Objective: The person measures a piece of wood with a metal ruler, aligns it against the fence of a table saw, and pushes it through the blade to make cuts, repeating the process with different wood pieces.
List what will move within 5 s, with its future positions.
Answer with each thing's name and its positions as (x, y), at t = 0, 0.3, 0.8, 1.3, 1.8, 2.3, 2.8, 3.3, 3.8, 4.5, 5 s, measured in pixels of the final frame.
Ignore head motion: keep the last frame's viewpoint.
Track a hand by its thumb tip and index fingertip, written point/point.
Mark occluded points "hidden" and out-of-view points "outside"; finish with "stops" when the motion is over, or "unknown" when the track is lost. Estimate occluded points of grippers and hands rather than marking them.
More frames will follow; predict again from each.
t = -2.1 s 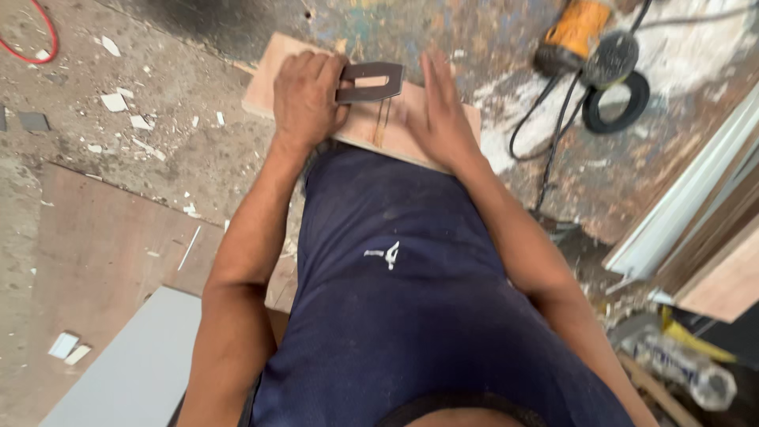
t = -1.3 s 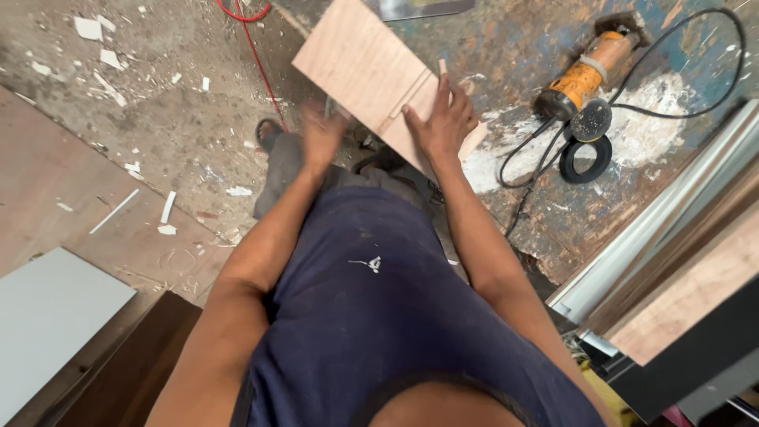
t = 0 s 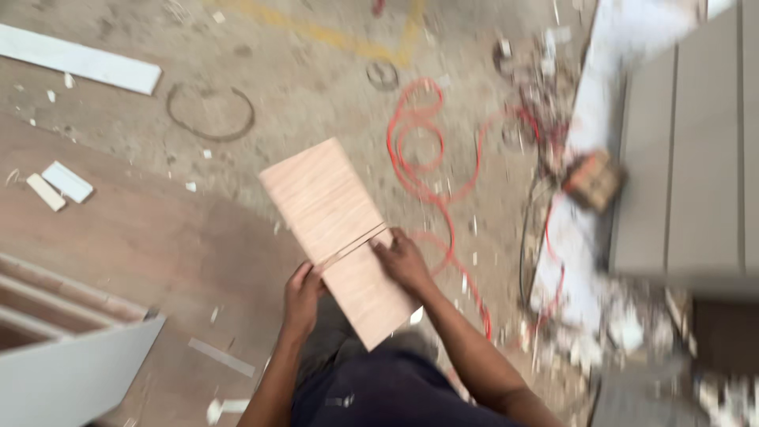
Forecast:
grooved plywood board: (342, 240) (289, 74) outside outside outside outside outside stops
left hand: (319, 267)/(330, 266) (269, 99)/(282, 99) outside outside outside outside outside outside outside outside outside
right hand: (374, 245)/(388, 238) (329, 83)/(346, 80) outside outside outside outside outside outside outside outside outside

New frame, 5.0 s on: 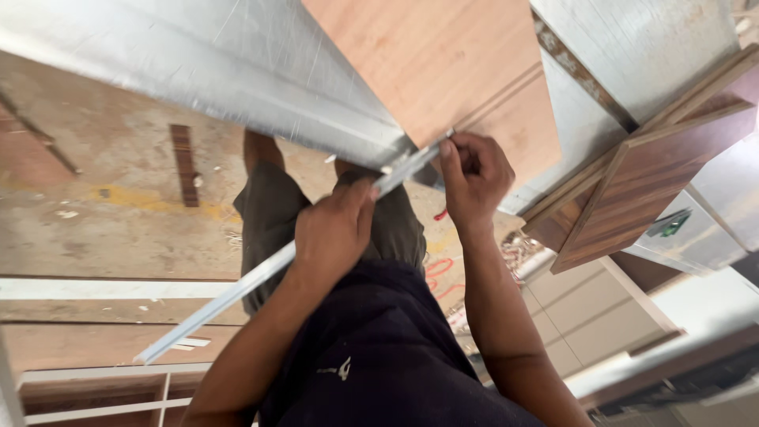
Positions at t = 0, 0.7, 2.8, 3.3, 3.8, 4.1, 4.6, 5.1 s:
grooved plywood board: (451, 74) (451, 74) hidden hidden hidden (488, 98) (528, 85) (570, 1)
long aluminium strip: (294, 249) (291, 201) (432, 216) (439, 222) (437, 233) (408, 302) (205, 284) hidden
left hand: (374, 193)/(371, 188) (378, 193)/(373, 170) (416, 161)/(406, 153) (422, 164)/(414, 157) (417, 163)/(410, 159) (419, 170)/(405, 163) (377, 3)/outside outside

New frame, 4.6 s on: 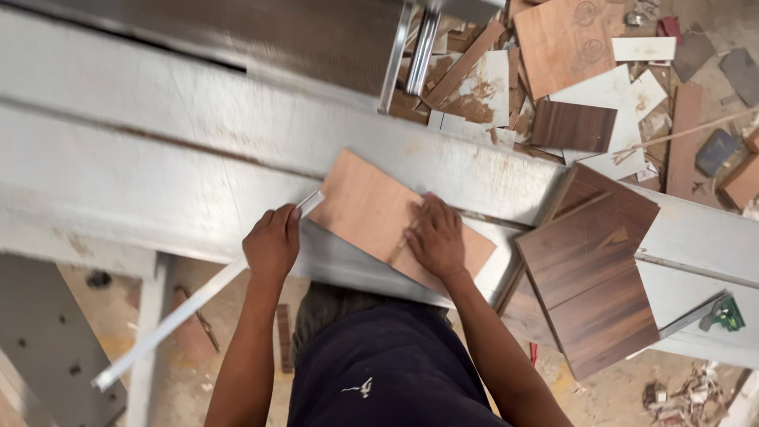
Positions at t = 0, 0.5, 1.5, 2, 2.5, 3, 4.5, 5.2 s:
grooved plywood board: (397, 222) (389, 196) (398, 176) stops
long aluminium strip: (211, 289) (179, 162) (236, 135) (240, 127) (239, 128) (241, 128) (237, 123) (240, 121)
saw rip fence with black knob: (468, 6) (468, 6) (391, 33) (362, 43) (364, 35) (366, 11) (364, 32) (365, 33)
left hand: (293, 211)/(292, 208) (282, 150)/(275, 144) (294, 178)/(266, 169) stops
right hand: (405, 232)/(411, 205) (420, 196)/(430, 170) unknown

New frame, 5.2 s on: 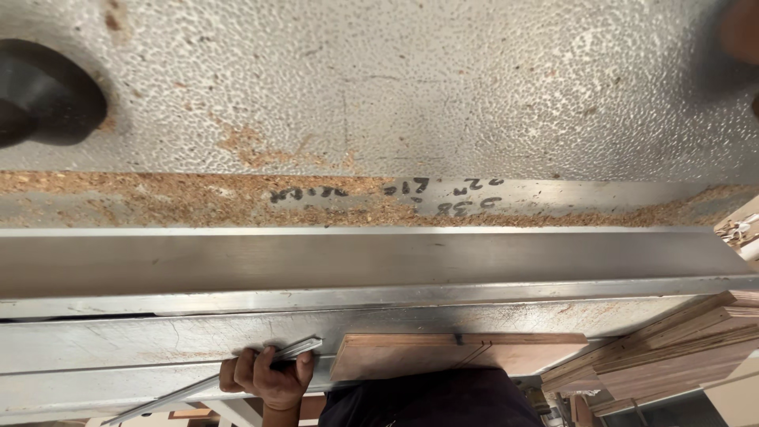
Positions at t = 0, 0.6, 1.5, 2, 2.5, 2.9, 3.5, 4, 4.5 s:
grooved plywood board: (453, 355) (453, 355) (453, 355) (453, 355) (453, 355) (443, 336) (401, 377) (360, 407) outside
long aluminium strip: (211, 382) (209, 386) (207, 391) (203, 393) (201, 350) (373, 263) (495, 94) outside outside
saw rip fence with black knob: (362, 178) (363, 176) (372, 186) (336, 209) hidden hidden hidden hidden hidden
left hand: (307, 357)/(267, 353) (306, 354)/(268, 351) (305, 353)/(267, 350) (299, 346)/(265, 342) (292, 332)/(269, 323) outside (565, 301)/(573, 295) (518, 401)/(534, 390) outside
right hand: (566, 169)/(586, 100) (581, 178)/(602, 90) (583, 181)/(618, 64) (579, 180)/(642, 43) (437, 331)/(449, 282) (443, 369)/(463, 332) (434, 388)/(427, 379) (446, 401)/(422, 397) (452, 367)/(451, 352)

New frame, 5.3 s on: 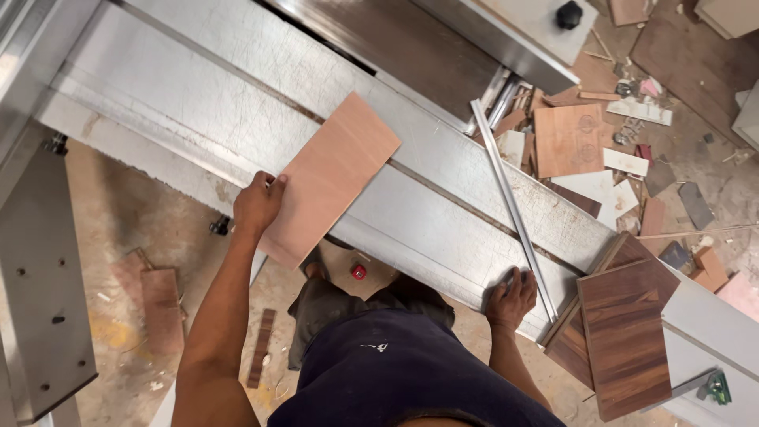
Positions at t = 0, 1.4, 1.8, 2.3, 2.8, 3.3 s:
grooved plywood board: (326, 178) (421, 128) (399, 87) (400, 80) (382, 72) (354, 53)
sliding saw table with crosscut fence: (344, 166) (372, 205) (392, 211) (385, 217) (371, 213) (354, 198)
left hand: (284, 177)/(271, 184) (222, 148)/(209, 156) (241, 165)/(243, 181) (238, 169)/(239, 186) (223, 165)/(224, 177) (184, 151)/(190, 164)
right hand: (503, 282)/(517, 267) (386, 181)/(380, 153) (368, 142)/(360, 118) (369, 133)/(359, 112) (356, 127)/(343, 111) (326, 111)/(313, 94)

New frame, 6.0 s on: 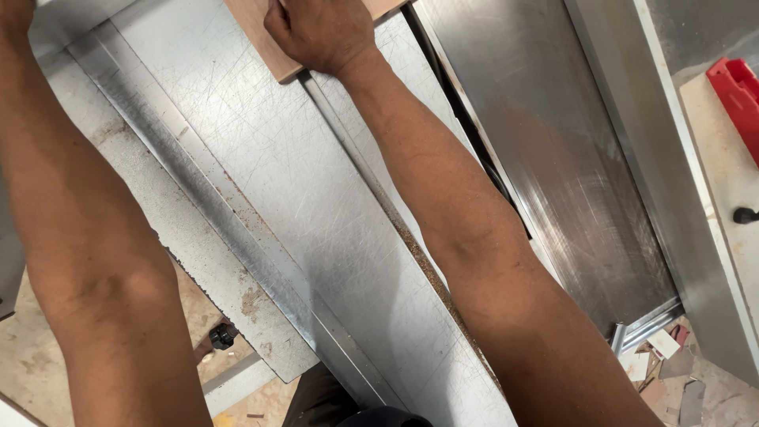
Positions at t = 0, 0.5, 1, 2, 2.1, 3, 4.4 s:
grooved plywood board: (326, 18) hidden hidden (412, 381) (425, 395) (434, 417) (402, 406)
long aluminium strip: (618, 342) (618, 342) (618, 342) (557, 303) (546, 313) (362, 332) outside
sliding saw table with crosscut fence: hidden hidden (292, 214) outside stops

